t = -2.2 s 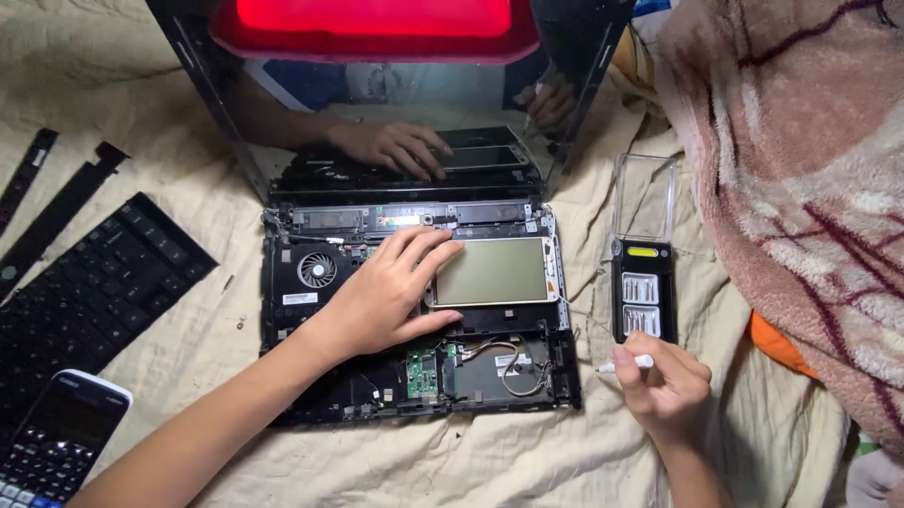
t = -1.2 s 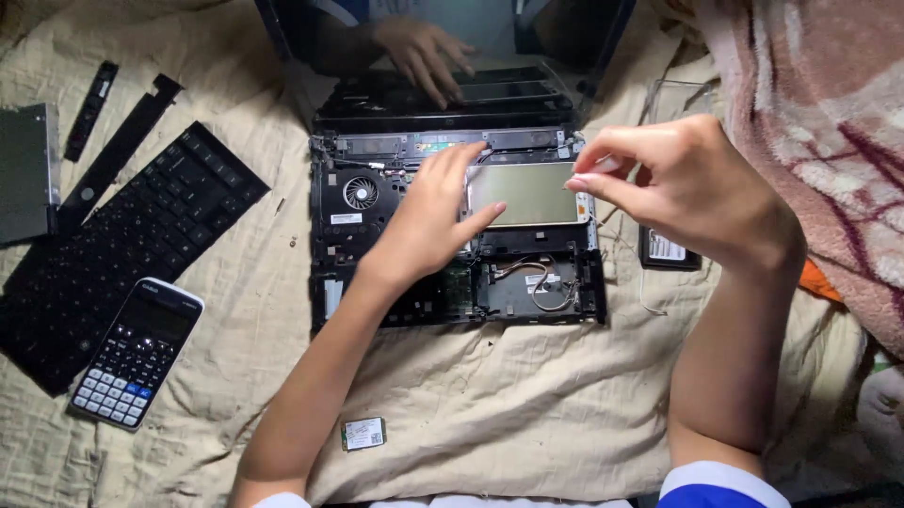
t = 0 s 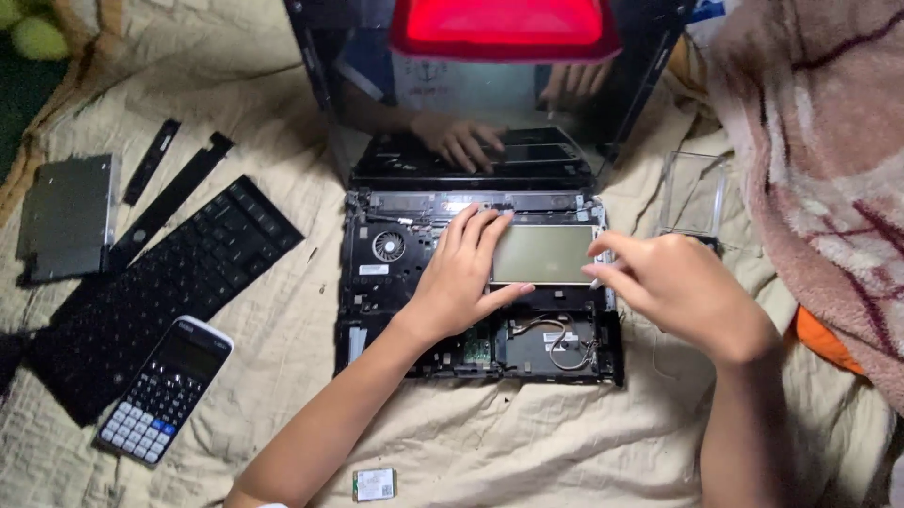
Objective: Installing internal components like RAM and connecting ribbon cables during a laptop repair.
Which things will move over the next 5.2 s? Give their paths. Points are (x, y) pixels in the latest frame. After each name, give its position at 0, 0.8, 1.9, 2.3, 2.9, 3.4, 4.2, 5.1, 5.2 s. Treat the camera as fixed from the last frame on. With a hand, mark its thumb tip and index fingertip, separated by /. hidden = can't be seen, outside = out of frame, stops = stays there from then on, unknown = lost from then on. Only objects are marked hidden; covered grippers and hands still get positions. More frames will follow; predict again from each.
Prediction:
white precision screwdriver: (603, 260) (581, 260) (632, 257) (645, 251) (613, 259) (588, 251) (656, 181) (505, 326) (502, 326)
white smartphone: (547, 254) (547, 254) (547, 254) (547, 254) (550, 251) (551, 265) (525, 258) (211, 237) (225, 225)
left hand: (530, 284)/(506, 214) (512, 265)/(502, 213) (483, 243)/(498, 218) (482, 246)/(496, 214) (493, 252)/(497, 211) (539, 306)/(533, 224) (508, 305)/(507, 211) (215, 276)/(204, 242) (231, 259)/(211, 240)
right hand: (595, 273)/(599, 256) (579, 262)/(575, 246) (633, 254)/(641, 256) (634, 249)/(638, 246) (607, 260)/(610, 255) (583, 257)/(583, 250) (651, 184)/(644, 186) (503, 337)/(503, 330) (499, 336)/(498, 328)

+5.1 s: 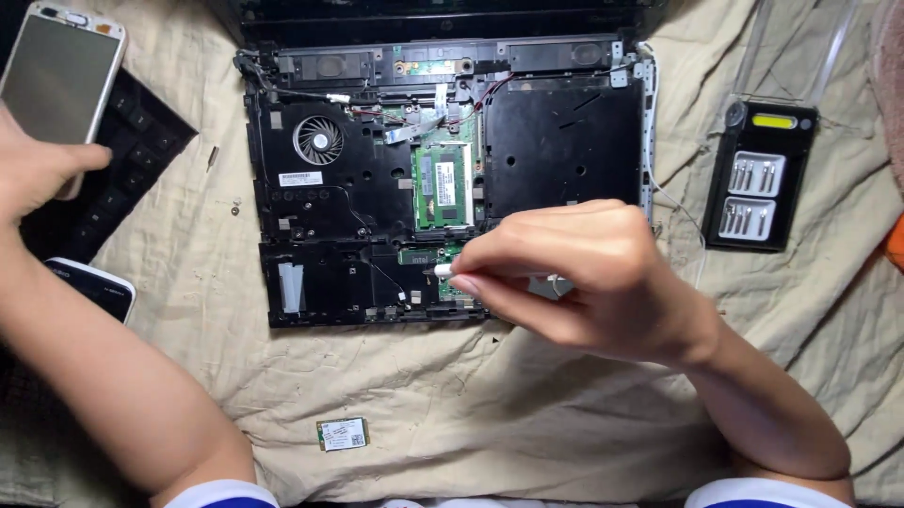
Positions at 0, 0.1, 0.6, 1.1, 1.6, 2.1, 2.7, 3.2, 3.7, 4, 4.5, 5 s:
white precision screwdriver: (466, 271) (461, 270) (482, 215) (528, 108) (481, 112) (475, 121) (475, 123) (464, 131) (450, 122) (460, 133) (508, 77) (496, 90)
white smartphone: (56, 93) (62, 74) stops
left hand: (95, 150)/(58, 100) (102, 127)/(57, 98) (453, 178)/(458, 149) (440, 159)/(447, 142) (417, 126)/(413, 112) (412, 128)/(417, 105) (415, 130)/(420, 105) (414, 129)/(422, 97) (412, 130)/(420, 99) (411, 133)/(422, 103) (411, 127)/(420, 98) (412, 124)/(420, 99)
right hand: (464, 287)/(462, 280) (457, 284)/(454, 277) (487, 227)/(487, 218) (528, 104)/(535, 101) (475, 117)/(492, 112) (471, 125)/(419, 61) (461, 135)/(449, 84) (457, 135)/(456, 103) (449, 120)/(453, 100) (449, 126)/(447, 88) (468, 93)/(477, 94) (456, 107)/(465, 105)

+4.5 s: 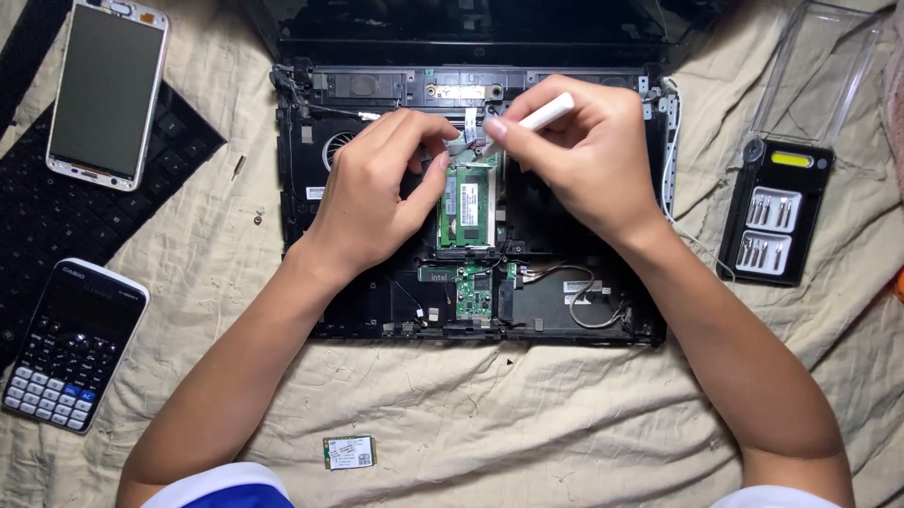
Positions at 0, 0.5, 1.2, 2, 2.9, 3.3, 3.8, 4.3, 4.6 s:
white precision screwdriver: (534, 120) (522, 130) (540, 192) (522, 237) (520, 243) (518, 242) (529, 233) (517, 235) (511, 242)
green RAM stick with white label: (470, 203) (470, 203) (470, 203) (470, 203) (475, 202) (471, 201) (468, 200) (366, 161) hidden
left hand: (441, 160)/(452, 136) (442, 158)/(452, 136) (444, 159)/(455, 136) (443, 164)/(452, 143) (455, 241)/(479, 160) (465, 233)/(479, 162) (459, 225)/(463, 170) (353, 200)/(373, 115) (446, 180)/(449, 113)
right hand: (496, 132)/(504, 133) (484, 144)/(492, 142) (500, 198)/(502, 201) (494, 240)/(488, 241) (499, 247)/(496, 247) (497, 243)/(494, 245) (500, 236)/(502, 239) (491, 241)/(482, 228) (488, 250)/(477, 236)

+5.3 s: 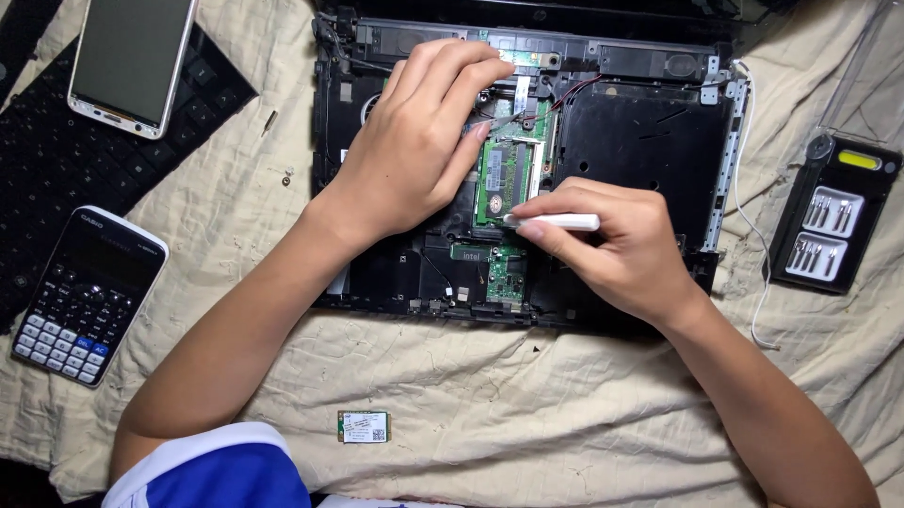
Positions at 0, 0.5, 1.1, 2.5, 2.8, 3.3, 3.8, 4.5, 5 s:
white precision screwdriver: (557, 222) (552, 230) (571, 150) (555, 154) (566, 151) (571, 175) (567, 176) (563, 173) (566, 164)
left hand: (480, 126)/(509, 66) (481, 128)/(507, 65) (482, 126)/(508, 65) (483, 125)/(509, 64) (483, 125)/(509, 64) (477, 150)/(519, 78) (492, 160)/(519, 76) (465, 161)/(521, 56) (473, 177)/(540, 83)
right hand: (527, 230)/(518, 215) (526, 238)/(514, 225) (543, 155)/(537, 139) (532, 158)/(526, 145) (540, 153)/(531, 137) (544, 178)/(539, 168) (539, 177)/(535, 168) (540, 174)/(534, 164) (542, 167)/(533, 157)

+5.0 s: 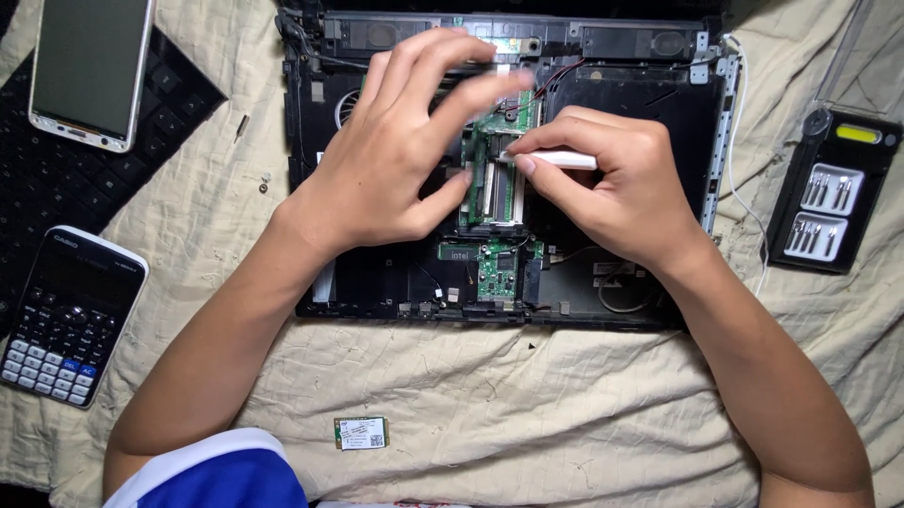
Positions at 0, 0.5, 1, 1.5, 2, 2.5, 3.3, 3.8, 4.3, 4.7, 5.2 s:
white precision screwdriver: (552, 159) (577, 146) (583, 140) (544, 158) (530, 178) (523, 190) (516, 231) (524, 248) (538, 234) (541, 186) (533, 193)
green RAM stick with orange sticker: (476, 176) (485, 176) (441, 118) (455, 123) (454, 113) (457, 108) stops
left hand: (458, 177)/(519, 78) (468, 164)/(482, 164) (458, 96)/(457, 72) (438, 100)/(451, 60) (444, 96)/(457, 52) (442, 96)/(460, 48) (451, 89)/(464, 53) (453, 84)/(469, 52) (449, 86)/(469, 54) stops
right hand: (528, 164)/(518, 154) (543, 149)/(536, 146) (543, 154)/(544, 134) (516, 170)/(512, 159) (508, 175)/(508, 158) (507, 170)/(507, 160) (504, 216)/(499, 197) (511, 231)/(505, 223) (522, 224)/(506, 222) (523, 173)/(510, 158) (517, 178)/(506, 163)

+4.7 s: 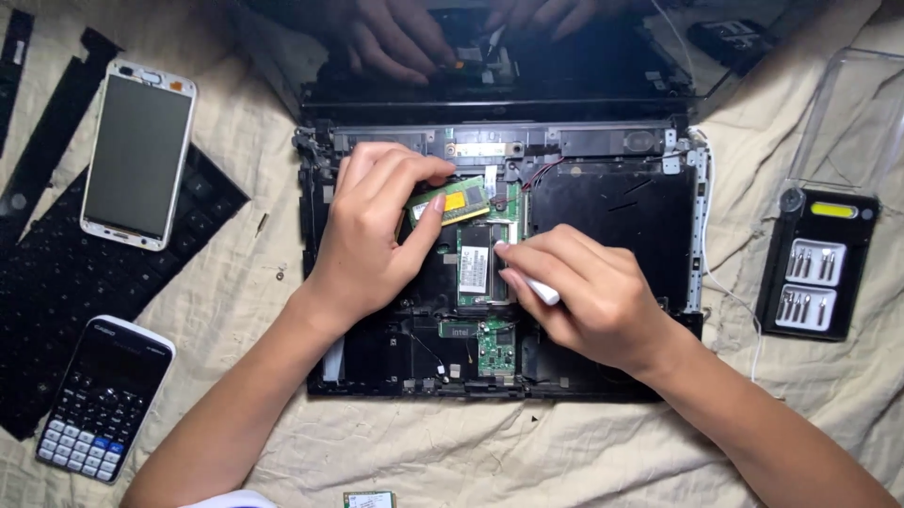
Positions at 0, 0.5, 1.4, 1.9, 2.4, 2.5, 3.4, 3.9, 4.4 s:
white precision screwdriver: (528, 277) (522, 282) (513, 288) (521, 296) (519, 293) (519, 292) (516, 289) (533, 282) (521, 268)
left hand: (442, 194)/(457, 168) (444, 199)/(456, 173) (442, 196)/(457, 173) (197, 378)/(179, 381) (184, 386)/(170, 391) (183, 388)/(170, 393) (179, 390)/(196, 397) unknown

